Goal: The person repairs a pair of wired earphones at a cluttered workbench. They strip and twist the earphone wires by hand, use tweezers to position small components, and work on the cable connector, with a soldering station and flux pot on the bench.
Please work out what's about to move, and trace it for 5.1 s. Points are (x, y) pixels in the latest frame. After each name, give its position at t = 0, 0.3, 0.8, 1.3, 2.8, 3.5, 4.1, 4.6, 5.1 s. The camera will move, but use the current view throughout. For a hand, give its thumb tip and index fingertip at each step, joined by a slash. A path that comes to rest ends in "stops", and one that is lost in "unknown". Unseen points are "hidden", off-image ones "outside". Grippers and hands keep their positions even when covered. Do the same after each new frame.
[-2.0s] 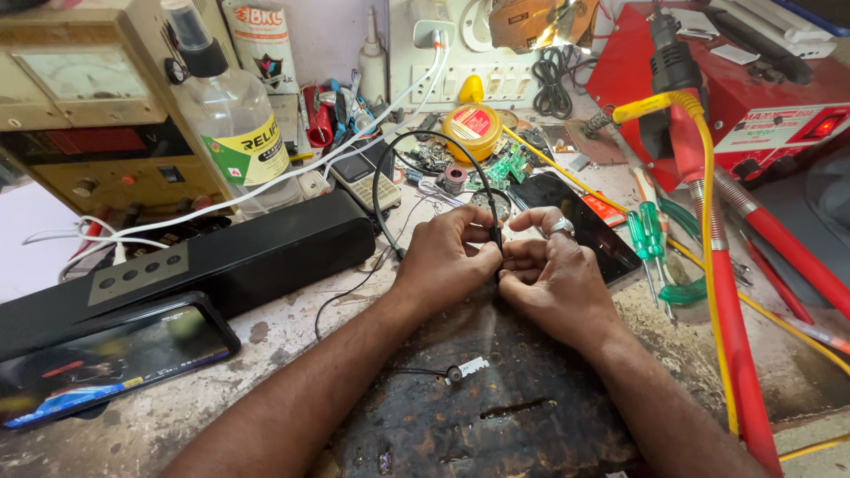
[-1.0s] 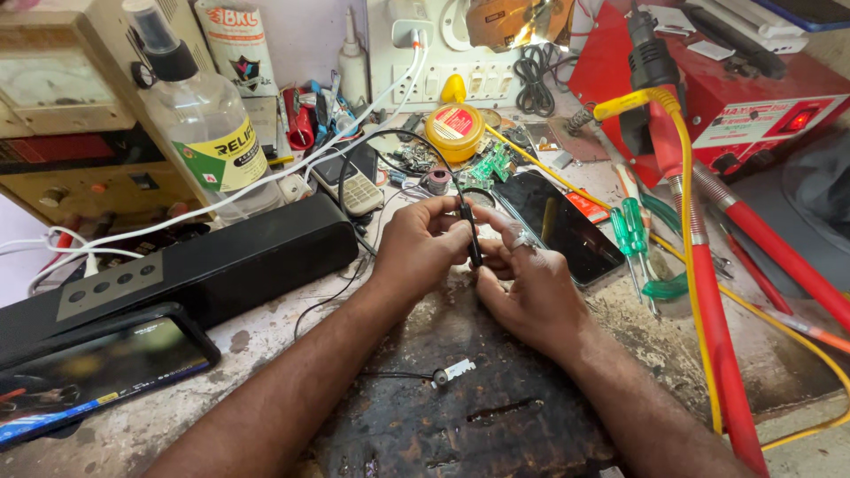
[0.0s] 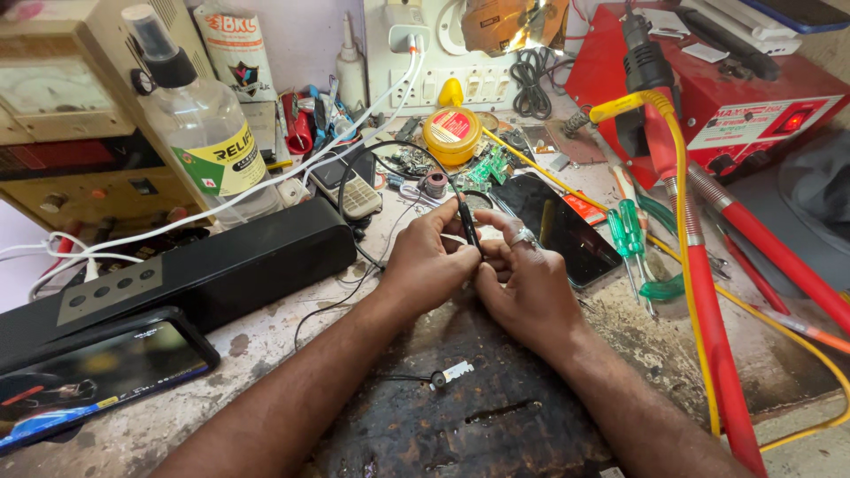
black neckband earphones: (409, 143) (407, 157) (359, 148) (324, 127) (351, 115) (438, 112) (439, 94) (370, 111) (312, 123)
left hand: (472, 246)/(477, 219) (475, 265)/(475, 227) (424, 253)/(425, 205) (370, 239)/(379, 191) (423, 223)/(435, 204) (516, 229)/(515, 230) (513, 231)/(505, 233) (445, 229)/(455, 230) (395, 257)/(408, 256)
right hand: (479, 264)/(478, 210) (484, 280)/(477, 241) (438, 267)/(435, 231) (404, 246)/(404, 215) (429, 285)/(432, 243) (509, 201)/(512, 186) (506, 182)/(522, 166) (455, 193)/(466, 173) (402, 221)/(421, 196)

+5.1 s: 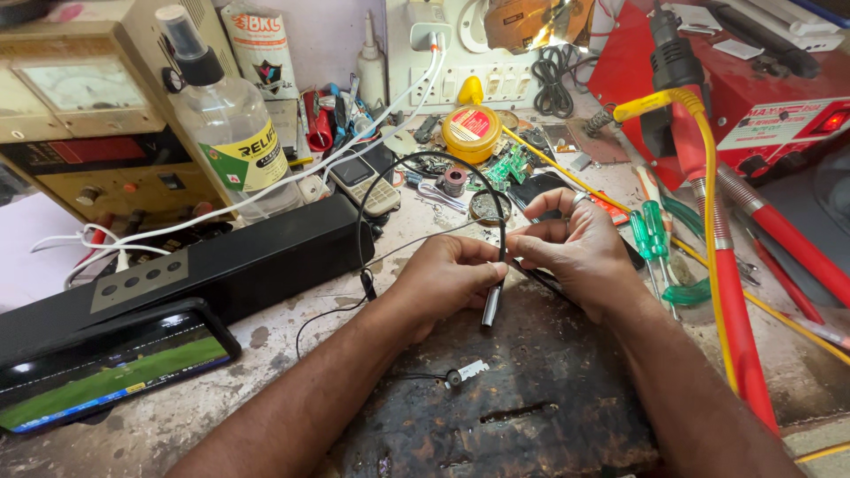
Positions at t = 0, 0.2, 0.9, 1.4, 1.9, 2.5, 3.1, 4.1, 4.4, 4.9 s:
black neckband earphones: (436, 154) (430, 163) (409, 153) (402, 136) (400, 126) (391, 120) (381, 129) (419, 123) (430, 126) (432, 129)
left hand: (504, 269)/(510, 267) (501, 282)/(507, 278) (473, 283)/(471, 266) (462, 222)/(465, 217) (467, 216)/(472, 201) (455, 204)/(462, 191) (447, 199)/(454, 189) (472, 210)/(475, 202) (473, 209)/(476, 208) (469, 209)/(471, 212)
right hand: (514, 239)/(526, 217) (512, 249)/(526, 223) (477, 248)/(496, 223) (462, 243)/(478, 216) (462, 226)/(478, 196) (454, 219)/(477, 174) (461, 219)/(466, 194) (504, 211)/(520, 183) (503, 214)/(525, 188) (496, 216)/(521, 194)

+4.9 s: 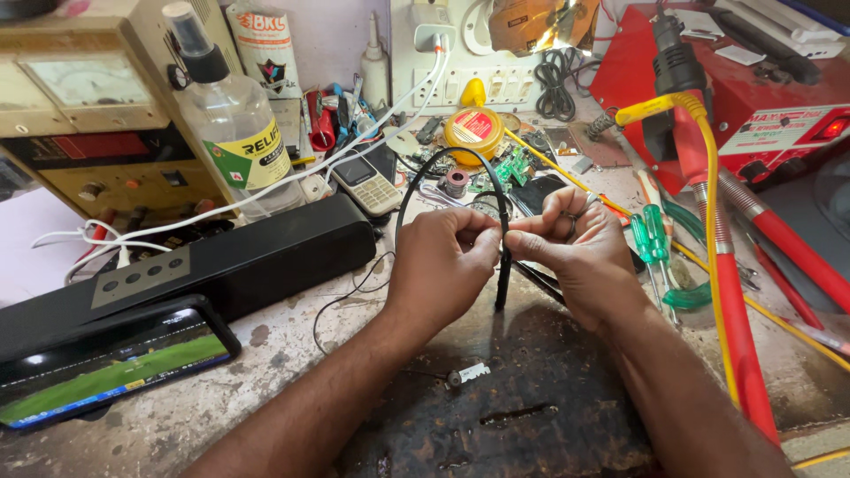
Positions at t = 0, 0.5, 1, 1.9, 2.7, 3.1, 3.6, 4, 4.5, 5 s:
black neckband earphones: (457, 149) (463, 149) (470, 161) (478, 174) (487, 193) (469, 195) (472, 196) (493, 206) (477, 214) (467, 224)
left hand: (494, 230)/(495, 232) (504, 235)/(502, 227) (505, 254)/(499, 249) (516, 276)/(508, 268) (526, 307)/(509, 305) (536, 329)/(517, 321) (542, 333)/(520, 316) (531, 337)/(521, 326) (529, 364)/(521, 354) (531, 391)/(526, 346)
right hand: (519, 236)/(545, 214) (526, 240)/(552, 219) (527, 256)/(553, 235) (535, 273)/(562, 246) (539, 280)/(549, 255) (545, 279)/(558, 253) (553, 286)/(564, 257) (555, 303)/(563, 268) (545, 308)/(561, 276) (551, 308)/(560, 289)

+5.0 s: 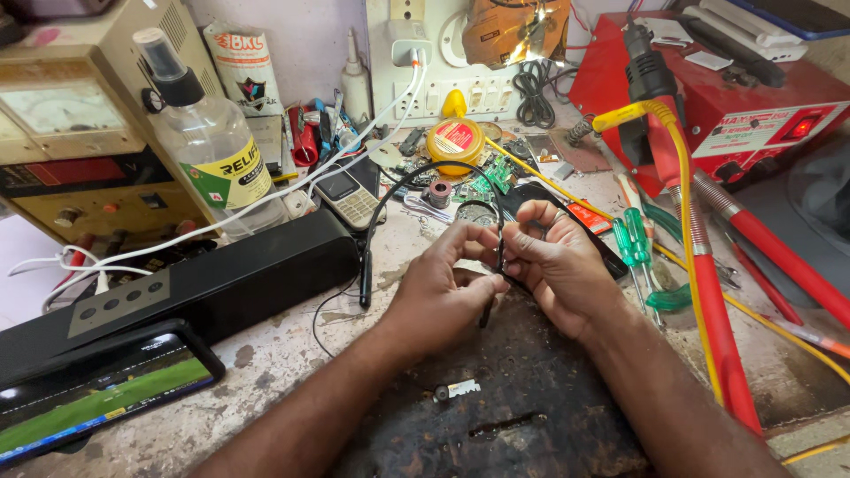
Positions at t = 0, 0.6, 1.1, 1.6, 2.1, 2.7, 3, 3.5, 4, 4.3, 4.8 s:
black neckband earphones: (444, 163) (428, 137) (444, 135) (439, 138) (462, 135) (468, 134) (452, 136) (455, 135) (474, 142) (490, 150) (501, 149)
left hand: (499, 283)/(494, 252) (495, 282)/(481, 250) (495, 274)/(495, 254) (507, 267)/(517, 245) (521, 271)/(511, 241) (523, 226)/(522, 234) (519, 223)/(516, 231) (515, 217)/(512, 223) (515, 217)/(506, 223) (514, 217)/(509, 220) (516, 217)/(513, 218)
right hand: (513, 226)/(521, 214) (499, 248)/(515, 226) (503, 247)/(521, 228) (518, 238)/(529, 212) (522, 242)/(542, 213) (529, 236)/(547, 212) (526, 234)/(537, 211) (527, 237)/(536, 205) (526, 239)/(530, 205) stops

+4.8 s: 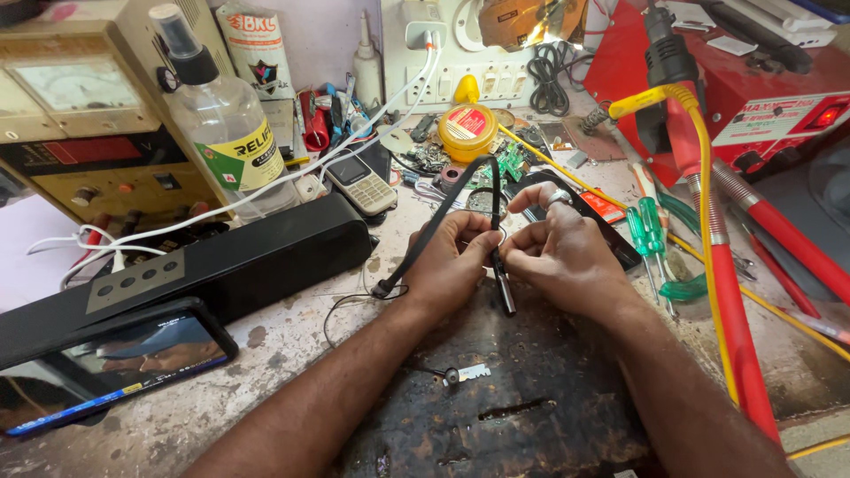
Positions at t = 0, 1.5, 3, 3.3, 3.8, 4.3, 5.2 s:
black neckband earphones: (485, 157) (464, 140) (425, 123) (426, 125) (464, 131) (471, 129) (434, 123)
dark metal tweezers: hidden hidden (614, 206) (620, 231) (637, 252) (646, 255) (615, 246)
left hand: (501, 232)/(498, 232) (499, 227)/(491, 229) (497, 222)/(496, 222) (501, 226)/(499, 228) (514, 228)/(506, 234) (518, 228)/(510, 235) (510, 222)/(507, 226)
right hand: (507, 253)/(515, 214) (510, 231)/(520, 200) (600, 215)/(594, 200) (578, 239)/(595, 221) (590, 248)/(586, 229) (577, 256)/(579, 232) (564, 248)/(566, 237)

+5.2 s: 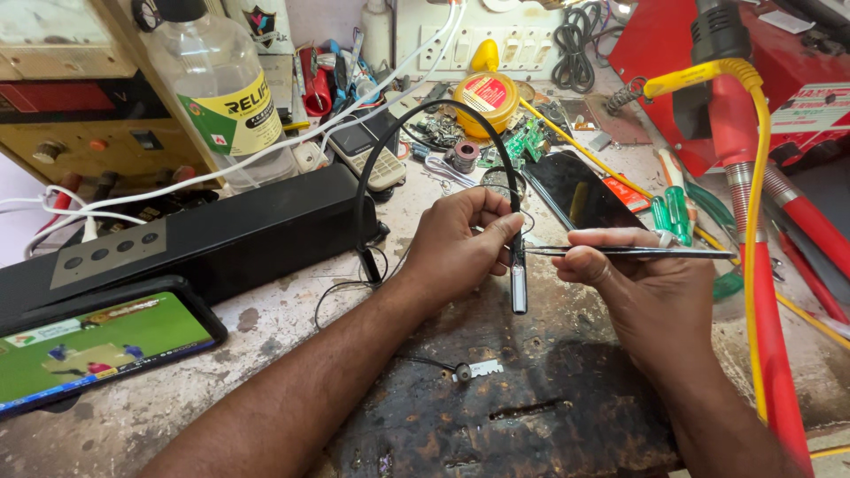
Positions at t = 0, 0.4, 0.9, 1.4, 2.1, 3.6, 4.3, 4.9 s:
black neckband earphones: (444, 102) (443, 101) (451, 102) (455, 101) (453, 101) (463, 113) (462, 139) (439, 136)
dark metal tweezers: (632, 252) (628, 249) (638, 252) (636, 249) (632, 246) (677, 250) (595, 265) (597, 267)
left hand: (520, 218)/(515, 221) (519, 217)/(514, 220) (523, 219)/(517, 220) (530, 240)/(522, 214) (526, 239)/(520, 223) (542, 247)/(539, 237) (547, 246)/(541, 242) (545, 242)/(539, 247)
right hand: (577, 250)/(579, 238) (576, 246)/(574, 237) (576, 248)/(581, 237) (576, 244)/(578, 239) (578, 242)/(578, 238) (613, 250)/(610, 259) (553, 286)/(555, 264) (569, 284)/(567, 274)

